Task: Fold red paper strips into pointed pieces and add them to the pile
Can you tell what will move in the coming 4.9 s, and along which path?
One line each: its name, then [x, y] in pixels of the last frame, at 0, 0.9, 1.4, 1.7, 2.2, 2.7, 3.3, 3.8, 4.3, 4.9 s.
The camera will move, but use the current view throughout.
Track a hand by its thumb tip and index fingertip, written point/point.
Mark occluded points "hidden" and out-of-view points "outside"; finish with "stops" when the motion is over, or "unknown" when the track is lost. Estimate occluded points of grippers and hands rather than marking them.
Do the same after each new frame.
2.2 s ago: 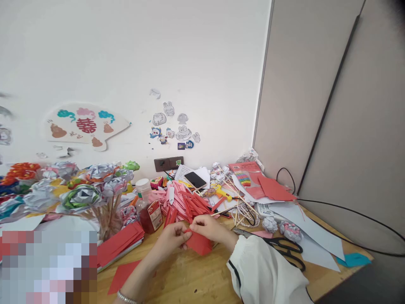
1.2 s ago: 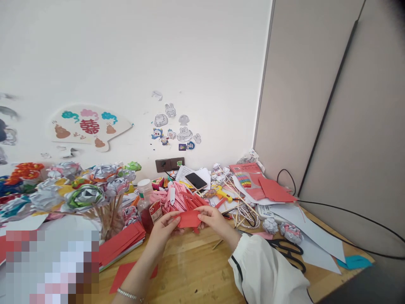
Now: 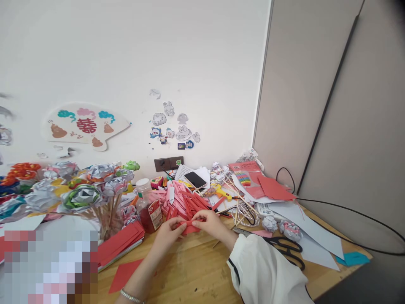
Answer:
red paper strip: [189, 227] [189, 231] [189, 234] [189, 233] [190, 239] [182, 218] [188, 220] [187, 220] [190, 222] [191, 228]
left hand: [189, 223]/[188, 224] [188, 228]/[187, 235] [189, 228]/[186, 238] [187, 230]/[185, 239] [194, 228]/[193, 235] [184, 217]/[179, 218] [183, 219]/[183, 219] [181, 218]/[183, 217] [188, 220]/[186, 221] [193, 224]/[191, 227]
right hand: [193, 223]/[191, 221] [193, 226]/[193, 226] [194, 228]/[193, 229] [196, 221]/[196, 225] [193, 225]/[196, 230] [192, 224]/[191, 228] [196, 218]/[195, 224] [198, 216]/[192, 215] [196, 217]/[192, 216] [192, 224]/[192, 229]

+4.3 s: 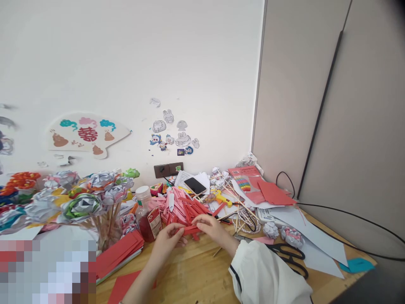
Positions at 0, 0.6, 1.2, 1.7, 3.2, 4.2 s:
left hand: [188, 228]/[186, 229] [193, 232]/[191, 236] [189, 231]/[187, 236] [189, 232]/[188, 236] [186, 233]/[190, 229] [182, 224]/[180, 232]
right hand: [196, 224]/[193, 224] [192, 232]/[192, 238] [199, 227]/[198, 233] [198, 230]/[194, 230] [194, 233]/[190, 233] [192, 237]/[186, 232]

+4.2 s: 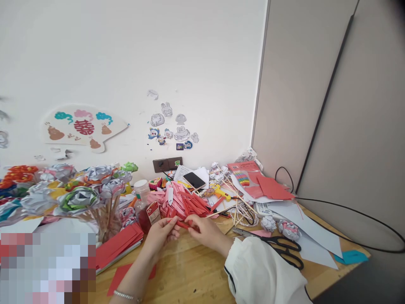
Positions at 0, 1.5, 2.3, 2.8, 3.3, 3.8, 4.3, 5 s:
left hand: [181, 217]/[179, 224] [189, 224]/[184, 232] [185, 219]/[181, 228] [181, 222]/[177, 218] [182, 222]/[179, 220] [179, 219]/[174, 229] [175, 215]/[171, 224] [179, 217]/[179, 220]
right hand: [190, 230]/[185, 225] [185, 227]/[184, 224] [186, 228]/[188, 229] [189, 228]/[182, 223] [190, 226]/[183, 225] [189, 225]/[187, 228] [188, 226]/[191, 235] [182, 231]/[187, 241]

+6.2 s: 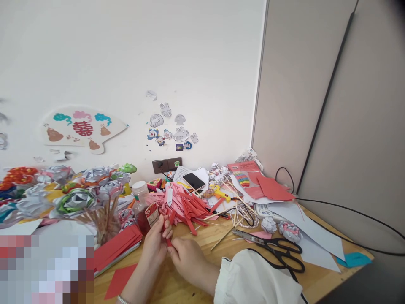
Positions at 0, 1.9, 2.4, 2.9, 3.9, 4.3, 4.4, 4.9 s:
red paper strip: [167, 236] [172, 221] stops
red paper strip: [121, 279] [121, 279] [127, 277] [133, 276] [177, 243] [182, 242] [182, 242] [182, 235]
left hand: [166, 217]/[167, 219] [175, 232]/[181, 224] [151, 243]/[143, 257] [154, 260]/[147, 261] [184, 223]/[188, 230] [185, 221]/[193, 229] [187, 223]/[192, 230] [189, 223]/[190, 226]
right hand: [171, 249]/[172, 253] [194, 195]/[192, 189] [204, 185]/[200, 179] [203, 187]/[200, 182] [192, 220]/[187, 218] [193, 225]/[189, 220] [193, 223]/[190, 218] [191, 220]/[189, 218]

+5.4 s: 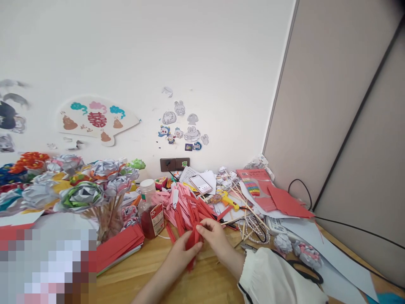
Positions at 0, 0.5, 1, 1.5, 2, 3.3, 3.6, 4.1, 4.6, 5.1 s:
red paper strip: [193, 242] [195, 239] [196, 241] [198, 242] [197, 242] [197, 231] stops
left hand: [204, 239]/[201, 242] [203, 238]/[202, 243] [202, 236]/[204, 246] [202, 237]/[204, 249] [203, 240]/[203, 253] [203, 245]/[199, 249] [195, 233]/[194, 242] unknown
right hand: [198, 226]/[198, 229] [199, 227]/[201, 233] [199, 226]/[202, 234] [199, 226]/[203, 234] [202, 222]/[205, 232] [200, 225]/[203, 231] [202, 226]/[203, 232] [202, 224]/[197, 229] [204, 223]/[197, 224] [205, 220]/[196, 232]

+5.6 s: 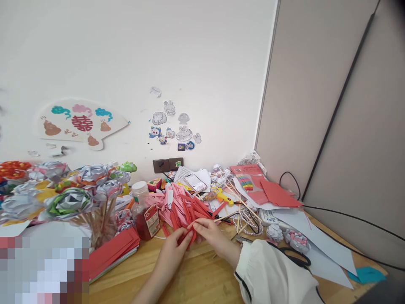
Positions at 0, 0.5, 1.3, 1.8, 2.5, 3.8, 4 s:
red paper strip: [190, 235] [189, 234] [189, 238] [189, 240] [188, 239] [193, 255] [191, 255]
right hand: [195, 224]/[193, 232] [196, 223]/[194, 231] [192, 232]/[192, 232] [192, 233]/[193, 234] [192, 236]/[195, 243] [198, 236]/[204, 242] [198, 236]/[201, 243]

